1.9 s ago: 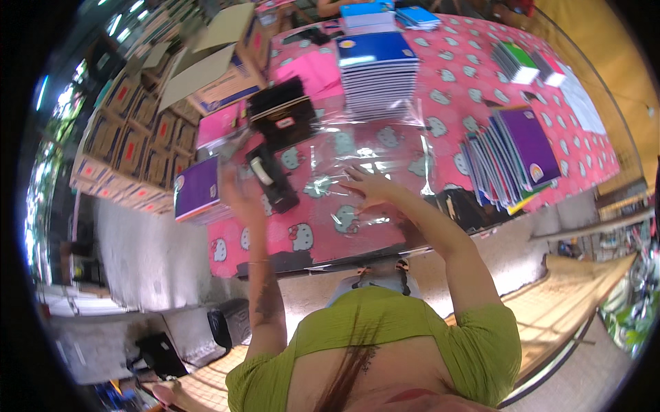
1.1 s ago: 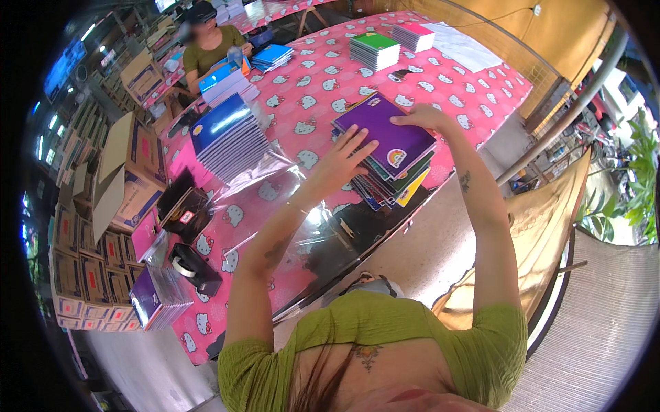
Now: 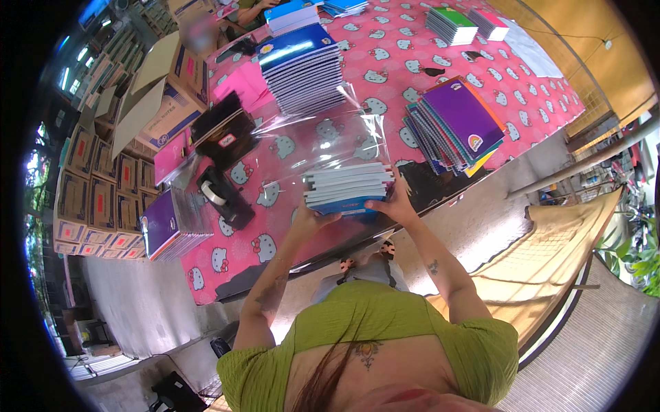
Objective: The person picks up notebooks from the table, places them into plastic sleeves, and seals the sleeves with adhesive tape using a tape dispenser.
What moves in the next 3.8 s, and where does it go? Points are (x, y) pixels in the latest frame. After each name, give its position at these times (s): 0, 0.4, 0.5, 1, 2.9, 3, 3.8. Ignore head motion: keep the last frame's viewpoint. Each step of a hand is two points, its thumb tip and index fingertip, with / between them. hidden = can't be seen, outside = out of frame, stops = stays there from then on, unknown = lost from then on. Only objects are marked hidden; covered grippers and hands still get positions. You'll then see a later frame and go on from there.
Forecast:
stack of spiral notebooks with purple and blue covers: (349, 190) (350, 190) (351, 188) (359, 186) (335, 176) stops
clear plastic sleeve: (320, 157) (320, 157) (320, 157) (320, 157) (333, 196) (332, 195) (338, 169)
left hand: (339, 214)/(319, 179) (343, 208)/(319, 171) (343, 208)/(323, 170) (360, 205)/(344, 156) (303, 236)/(298, 224) (303, 235)/(299, 223) (306, 133)/(303, 131)
right hand: (365, 208)/(380, 157) (358, 204)/(381, 155) (357, 203)/(377, 159) (360, 201)/(370, 164) (373, 231)/(371, 223) (371, 230)/(369, 222) (324, 221)/(323, 195)

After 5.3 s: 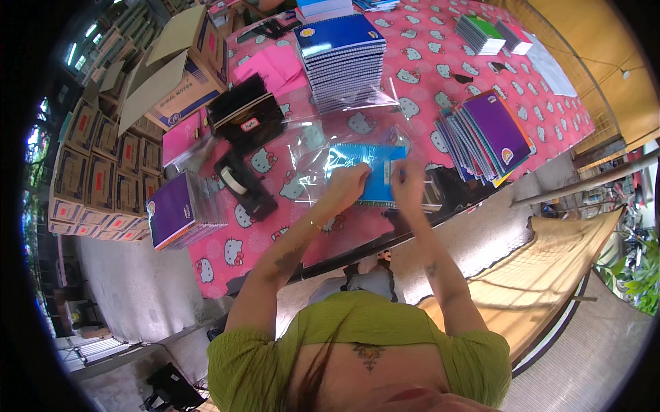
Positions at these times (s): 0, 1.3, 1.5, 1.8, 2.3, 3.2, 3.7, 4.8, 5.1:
stack of spiral notebooks with purple and blue covers: (368, 172) (364, 172) (360, 173) (363, 174) (372, 168) (365, 168) (348, 175) (353, 165) (352, 170)
clear plastic sleeve: (361, 168) (360, 175) (357, 177) (366, 177) (377, 168) (364, 165) (346, 171) (351, 153) (351, 154)
left hand: (365, 175)/(367, 172) (248, 200)/(250, 200) (253, 218)/(255, 219) (311, 182)/(307, 184) (360, 177)/(344, 182) (250, 190)/(237, 186) (252, 218)/(250, 221) (344, 138)/(350, 130) (352, 137)/(357, 130)
right hand: (388, 176)/(391, 164) (376, 205)/(375, 175) (372, 206)/(371, 175) (373, 205)/(374, 176) (366, 202)/(370, 173) (402, 152)/(389, 127) (337, 183)/(322, 153) (384, 187)/(367, 150) (374, 178)/(361, 158)

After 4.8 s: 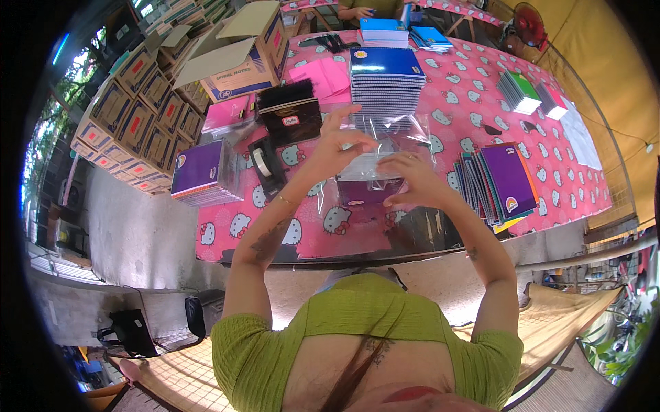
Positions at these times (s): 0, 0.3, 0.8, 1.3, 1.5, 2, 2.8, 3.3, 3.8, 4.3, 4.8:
left hand: (366, 151)/(373, 145) (373, 153)/(379, 147) (358, 150)/(365, 142) (367, 150)/(374, 143) (369, 150)/(376, 144) (374, 156)/(380, 151) (357, 142)/(352, 140) (364, 138)/(366, 134) (355, 160)/(358, 128) (358, 172)/(364, 152) (362, 171)/(363, 150)
right hand: (390, 204)/(383, 167) (383, 194)/(376, 173) (390, 184)/(387, 157) (399, 159)/(390, 133) (413, 171)/(404, 138) (385, 203)/(372, 177) (369, 130)/(371, 128) (377, 142)/(372, 135) (370, 127)/(368, 114) (387, 178)/(381, 155) (385, 170)/(380, 152)

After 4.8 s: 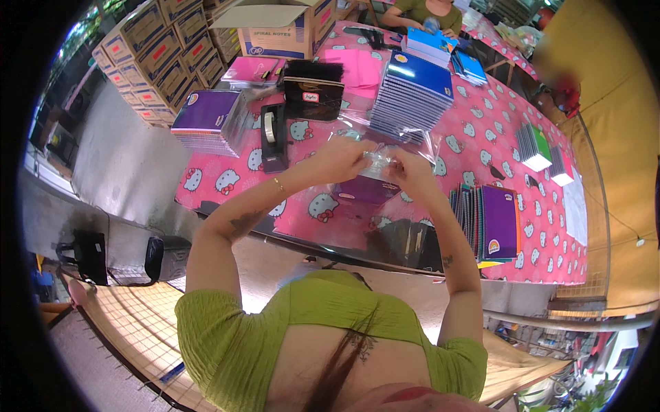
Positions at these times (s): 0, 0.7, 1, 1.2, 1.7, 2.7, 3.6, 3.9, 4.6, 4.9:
stack of spiral notebooks with purple and blue covers: (369, 177) (371, 170) (366, 173) (366, 177) (368, 177) (383, 171) (369, 198) (366, 198) (378, 190) (373, 194)
clear plastic sleeve: (373, 168) (372, 162) (367, 165) (366, 169) (369, 169) (385, 163) (367, 192) (364, 191) (385, 173) (377, 183)
left hand: (365, 167)/(373, 148) (340, 117)/(334, 114) (271, 150)/(270, 154) (267, 160)/(268, 161) (375, 144)/(369, 137) (381, 178)/(375, 148) (268, 149)/(268, 150) (262, 164)/(261, 164) (351, 150)/(353, 148) (388, 168)/(395, 161)
right hand: (387, 174)/(389, 155) (394, 158)/(394, 152) (391, 156)/(391, 151) (389, 156)/(390, 151) (390, 159)/(392, 152) (381, 201)/(358, 188) (358, 178)/(365, 161) (352, 183)/(355, 166) (417, 197)/(436, 176) (381, 213)/(377, 187)

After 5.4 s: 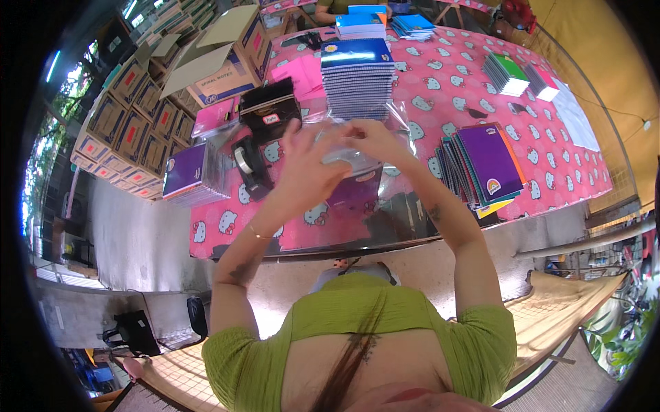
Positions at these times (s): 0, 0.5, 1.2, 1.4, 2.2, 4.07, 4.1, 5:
stack of spiral notebooks with purple and blue covers: (354, 180) (347, 183) (348, 181) (348, 177) (343, 180) (184, 158) stops
stack of spiral notebooks with purple and blue covers: (488, 162) (488, 162) (488, 162) (488, 162) (488, 162) (496, 166) (497, 169) (456, 156)
clear plastic sleeve: (354, 167) (347, 169) (349, 171) (348, 168) (343, 171) (193, 157) stops
left hand: (341, 175)/(343, 148) (332, 170)/(334, 148) (344, 162)/(335, 145) (343, 148)/(343, 146) (250, 197)/(251, 199) (205, 144)/(198, 150) (246, 143)/(236, 143) (415, 191)/(423, 162)
right hand: (344, 143)/(343, 131) (357, 174)/(341, 137) (361, 159)/(358, 143) (358, 154)/(356, 141) (359, 152)/(357, 138) (517, 148)/(528, 147) (512, 150)/(521, 150) (482, 155)/(469, 154)

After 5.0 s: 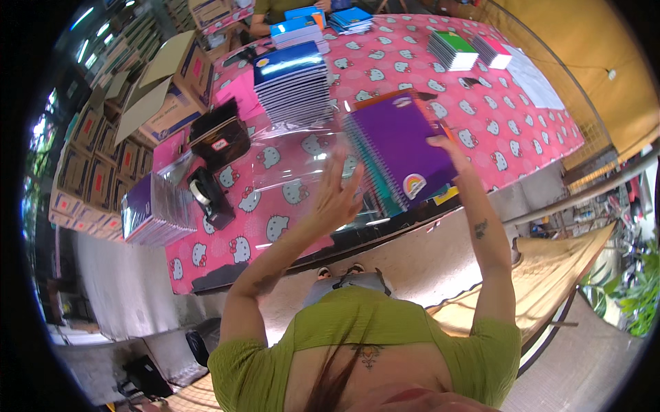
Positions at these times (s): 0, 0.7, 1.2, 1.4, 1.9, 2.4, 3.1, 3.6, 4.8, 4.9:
stack of spiral notebooks with purple and blue covers: (400, 147) (293, 174) (300, 177) (302, 185) (309, 184) (297, 170) (317, 177) stops
clear plastic sleeve: (297, 180) (297, 180) (297, 180) (297, 180) (297, 180) (317, 198) (321, 205) (321, 198) (311, 193) (312, 192)
left hand: (363, 191)/(362, 163) (287, 192)/(272, 169) (294, 196)/(269, 165) (291, 198)/(269, 166) (310, 192)/(296, 147) (295, 178)/(276, 153) (304, 175)/(301, 180) (294, 184)/(282, 185) (322, 213)/(321, 211) (323, 214)/(321, 212)
right hand: (427, 140)/(414, 141) (312, 179)/(321, 144) (308, 187)/(321, 151) (312, 193)/(319, 157) (314, 192)/(317, 158) (343, 227)/(344, 211) (355, 253)/(352, 242) (350, 173)/(351, 173) (294, 156)/(309, 154) (296, 152)/(309, 146)

